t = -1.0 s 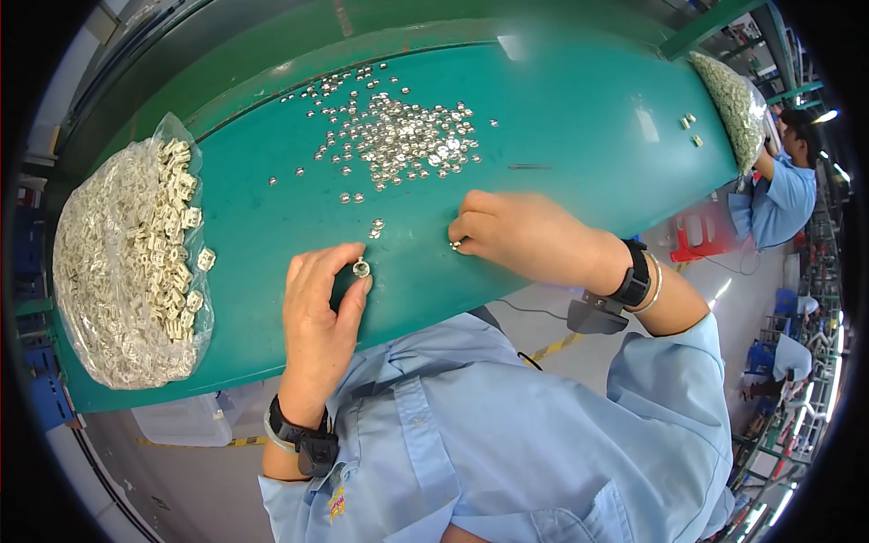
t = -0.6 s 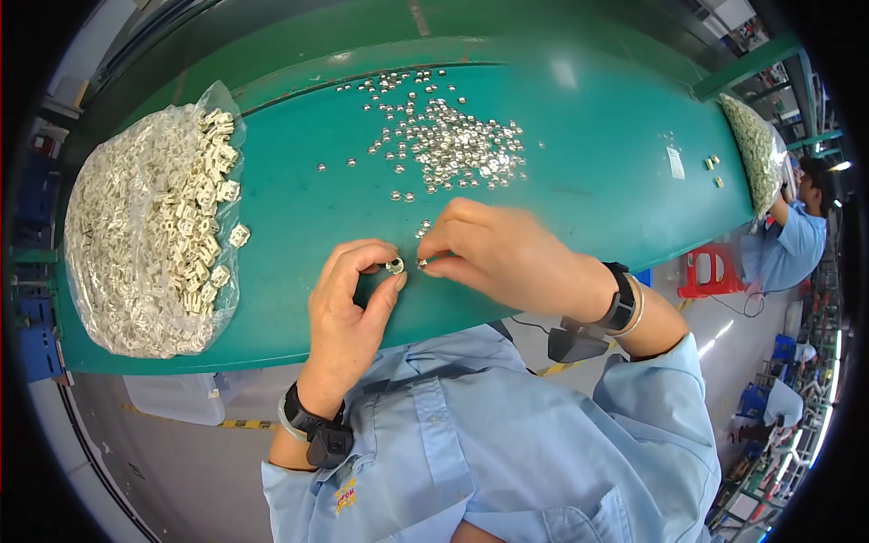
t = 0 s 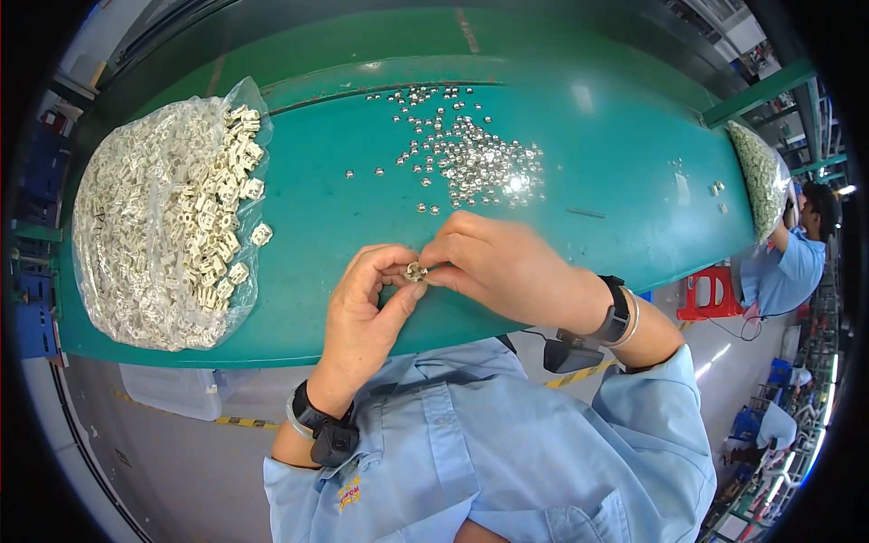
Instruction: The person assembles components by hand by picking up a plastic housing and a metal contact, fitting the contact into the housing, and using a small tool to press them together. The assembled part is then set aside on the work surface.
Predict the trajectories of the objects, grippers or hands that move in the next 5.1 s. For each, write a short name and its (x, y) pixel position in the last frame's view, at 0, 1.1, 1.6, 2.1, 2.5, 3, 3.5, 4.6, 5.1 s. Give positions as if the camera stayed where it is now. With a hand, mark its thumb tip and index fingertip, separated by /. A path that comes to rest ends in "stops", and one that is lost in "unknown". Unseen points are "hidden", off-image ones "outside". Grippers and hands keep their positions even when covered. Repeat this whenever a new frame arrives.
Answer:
cream plastic housing: (413, 273) (410, 274) (412, 277) (411, 277) (411, 275) (400, 271) (417, 282) (428, 267) (445, 206)
right hand: (437, 284)/(429, 263) (434, 286)/(425, 265) (434, 286)/(426, 265) (436, 287)/(425, 265) (432, 284)/(423, 264) (422, 279)/(407, 259) (437, 290)/(424, 264) (435, 297)/(419, 262) (439, 238)/(429, 210)

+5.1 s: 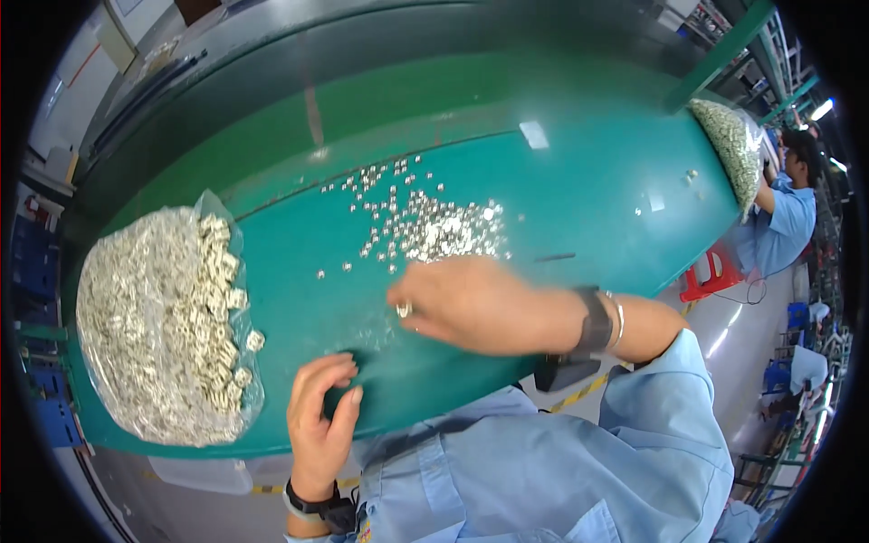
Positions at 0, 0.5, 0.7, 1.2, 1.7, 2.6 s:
cream plastic housing: (403, 310) (422, 224) (430, 189) (449, 113) (449, 113) hidden
cream plastic housing: (255, 341) (255, 341) (255, 341) (286, 354) (363, 354) (368, 347)
left hand: (355, 393)/(348, 369) (250, 367)/(243, 351) (258, 359)/(249, 342) (288, 365)/(278, 345) (349, 359)/(348, 330) (349, 352)/(368, 323)
right hand: (413, 320)/(398, 296) (431, 95)/(429, 82) (436, 93)/(434, 77) (461, 310)/(441, 300) (494, 367)/(468, 352) (513, 382)/(500, 377)

